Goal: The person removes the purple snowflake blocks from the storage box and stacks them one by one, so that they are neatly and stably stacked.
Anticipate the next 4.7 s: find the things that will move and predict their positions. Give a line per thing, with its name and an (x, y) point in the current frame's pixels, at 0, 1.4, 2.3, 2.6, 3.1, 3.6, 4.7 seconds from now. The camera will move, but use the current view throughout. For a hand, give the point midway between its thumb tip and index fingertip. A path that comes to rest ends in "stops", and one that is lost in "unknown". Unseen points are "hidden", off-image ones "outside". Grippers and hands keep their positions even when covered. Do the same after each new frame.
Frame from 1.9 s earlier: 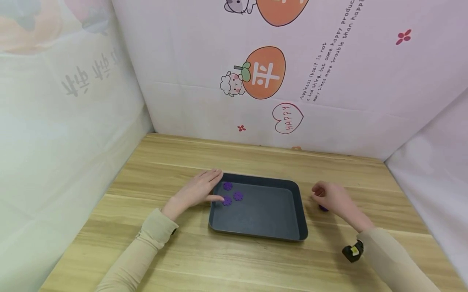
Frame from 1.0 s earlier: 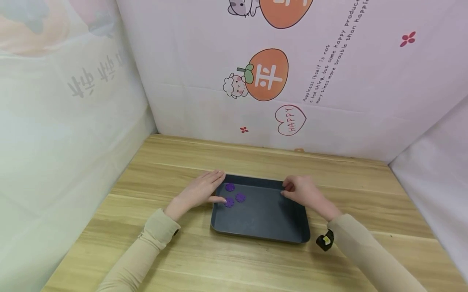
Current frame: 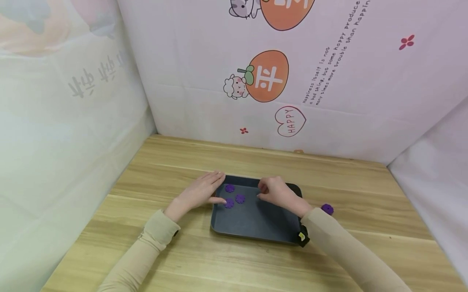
purple snowflake block: (241, 199) (241, 199) (240, 198) (240, 197) (239, 197) (240, 197) (265, 196)
right hand: (263, 193) (246, 199) (245, 198) (245, 198) (245, 198) (246, 198) (273, 196)

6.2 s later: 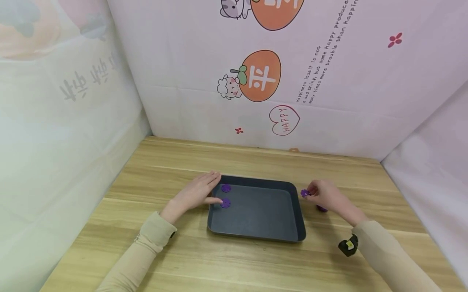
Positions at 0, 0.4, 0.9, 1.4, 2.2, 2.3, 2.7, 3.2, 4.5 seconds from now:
purple snowflake block: (305, 193) (315, 198) (321, 202) (322, 204) (320, 204) hidden hidden hidden (322, 206)
right hand: (312, 195) (322, 202) (329, 205) (331, 206) (324, 203) (322, 202) (313, 199) (304, 196) (269, 195)

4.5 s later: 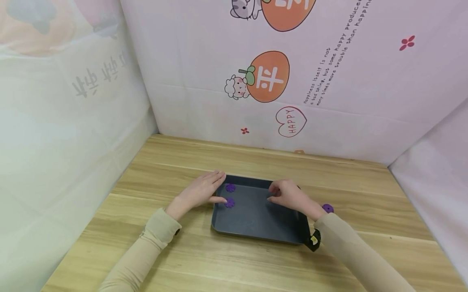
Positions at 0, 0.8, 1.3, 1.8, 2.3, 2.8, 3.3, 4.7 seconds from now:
purple snowflake block: (230, 203) (230, 203) (230, 203) (230, 203) (229, 203) (230, 203) (231, 204) (259, 198)
right hand: (274, 196) (252, 198) (240, 202) (237, 202) (237, 203) (237, 204) (238, 204) (267, 199)

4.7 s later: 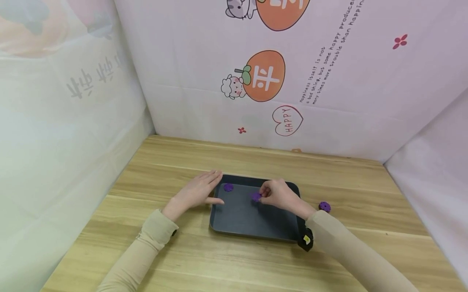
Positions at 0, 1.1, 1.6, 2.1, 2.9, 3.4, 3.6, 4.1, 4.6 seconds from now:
purple snowflake block: (257, 197) (283, 195) (298, 195) (313, 196) (323, 202) (324, 205) stops
right hand: (265, 198) (292, 197) (306, 198) (320, 200) (332, 206) (333, 208) (334, 208) (332, 205) (323, 199)

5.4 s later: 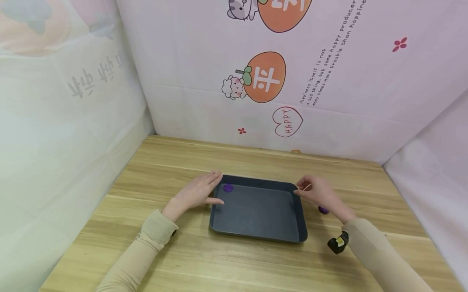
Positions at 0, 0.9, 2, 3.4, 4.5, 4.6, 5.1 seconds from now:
right hand: (301, 189) (273, 188) (244, 189) (234, 191) stops

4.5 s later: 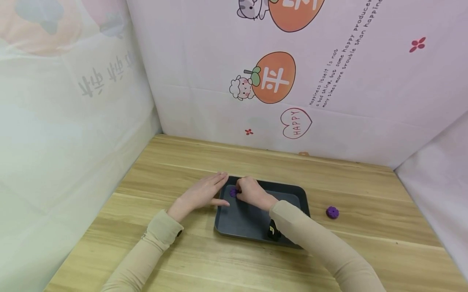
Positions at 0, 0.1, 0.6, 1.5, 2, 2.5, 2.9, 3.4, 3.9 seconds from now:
purple snowflake block: (234, 192) (234, 192) (235, 194) (236, 195) (242, 196) (255, 198) (267, 198) (283, 197) (303, 197)
right hand: (241, 193) (241, 193) (241, 194) (243, 195) (248, 197) (263, 199) (276, 199) (291, 198) (311, 200)

